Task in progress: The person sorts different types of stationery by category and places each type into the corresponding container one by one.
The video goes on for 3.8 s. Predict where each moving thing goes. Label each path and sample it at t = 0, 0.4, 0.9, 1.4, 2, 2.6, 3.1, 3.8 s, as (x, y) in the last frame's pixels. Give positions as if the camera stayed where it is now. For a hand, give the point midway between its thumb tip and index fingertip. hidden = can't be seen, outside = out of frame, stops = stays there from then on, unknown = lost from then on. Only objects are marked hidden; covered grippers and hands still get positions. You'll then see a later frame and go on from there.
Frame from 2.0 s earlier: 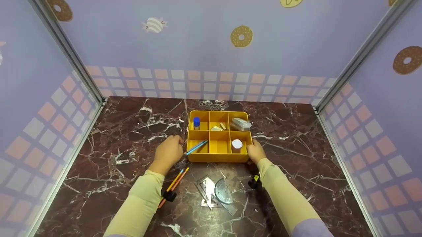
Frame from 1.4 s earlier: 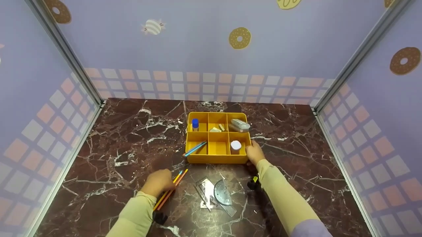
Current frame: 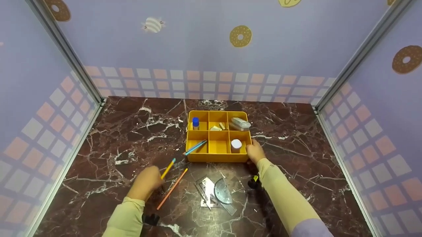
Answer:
yellow pencil: (165, 173) (169, 151) (184, 149) (192, 154) (194, 152) (201, 148) stops
left hand: (158, 179) (163, 155) (177, 152) (185, 154) (187, 150) (195, 147) (196, 146) (197, 150)

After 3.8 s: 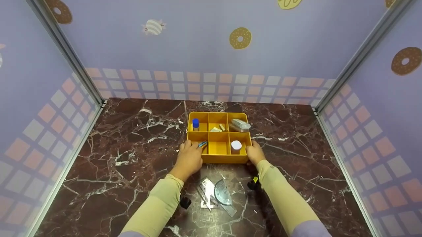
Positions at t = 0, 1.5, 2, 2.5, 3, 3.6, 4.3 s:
orange pencil: hidden (176, 189) (176, 189) (183, 154) (193, 150) (196, 149) (197, 148)
left hand: (197, 151) (166, 197) (165, 196) (171, 163) (184, 149) (188, 147) (188, 143)

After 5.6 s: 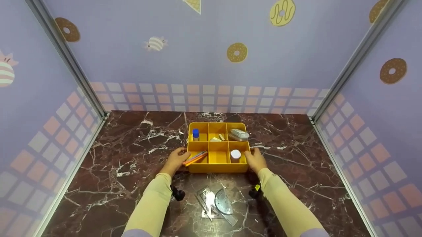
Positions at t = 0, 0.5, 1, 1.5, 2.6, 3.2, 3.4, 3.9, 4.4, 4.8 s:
small clear set square: (209, 211) (209, 211) (211, 203) (211, 195) (212, 191) (219, 183) (223, 177) (222, 156) (217, 159) (217, 158)
right hand: (246, 148) (223, 168) (208, 200) (211, 192) (213, 190) (216, 183) (221, 177) (224, 154) (217, 154) (216, 155)

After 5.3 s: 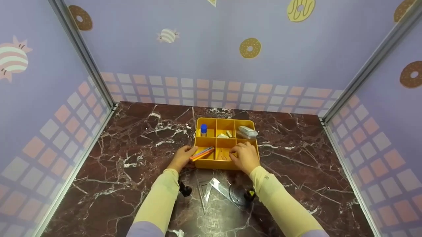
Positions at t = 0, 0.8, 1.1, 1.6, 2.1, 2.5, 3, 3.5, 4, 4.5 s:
clear plastic protractor: (238, 195) (238, 195) (235, 194) (233, 194) (231, 195) (227, 183) (225, 148) (221, 151) stops
right hand: (228, 151) (229, 178) (233, 190) (233, 191) (230, 194) (224, 177) (219, 148) stops

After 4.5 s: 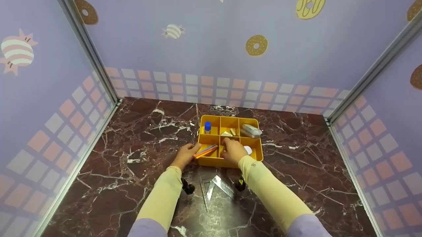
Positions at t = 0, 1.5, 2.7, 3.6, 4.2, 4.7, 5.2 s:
clear straight ruler: (226, 188) (227, 189) (227, 181) (236, 150) (233, 150) stops
right hand: (221, 146) (236, 193) (240, 191) (246, 158) (242, 152) (238, 149) (236, 148)

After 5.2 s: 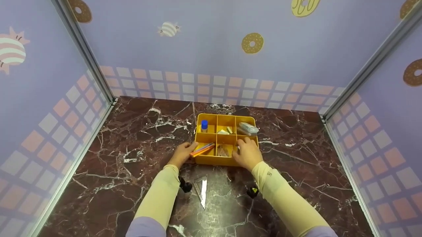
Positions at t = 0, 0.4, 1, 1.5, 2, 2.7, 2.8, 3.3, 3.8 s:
long clear set square: (201, 190) (201, 190) (200, 191) (198, 190) (202, 190) (220, 158) (224, 149) (231, 142) (227, 148)
right hand: (233, 146) (212, 157) (197, 183) (197, 188) (200, 187) (215, 150) (219, 145) (230, 133) (228, 144)

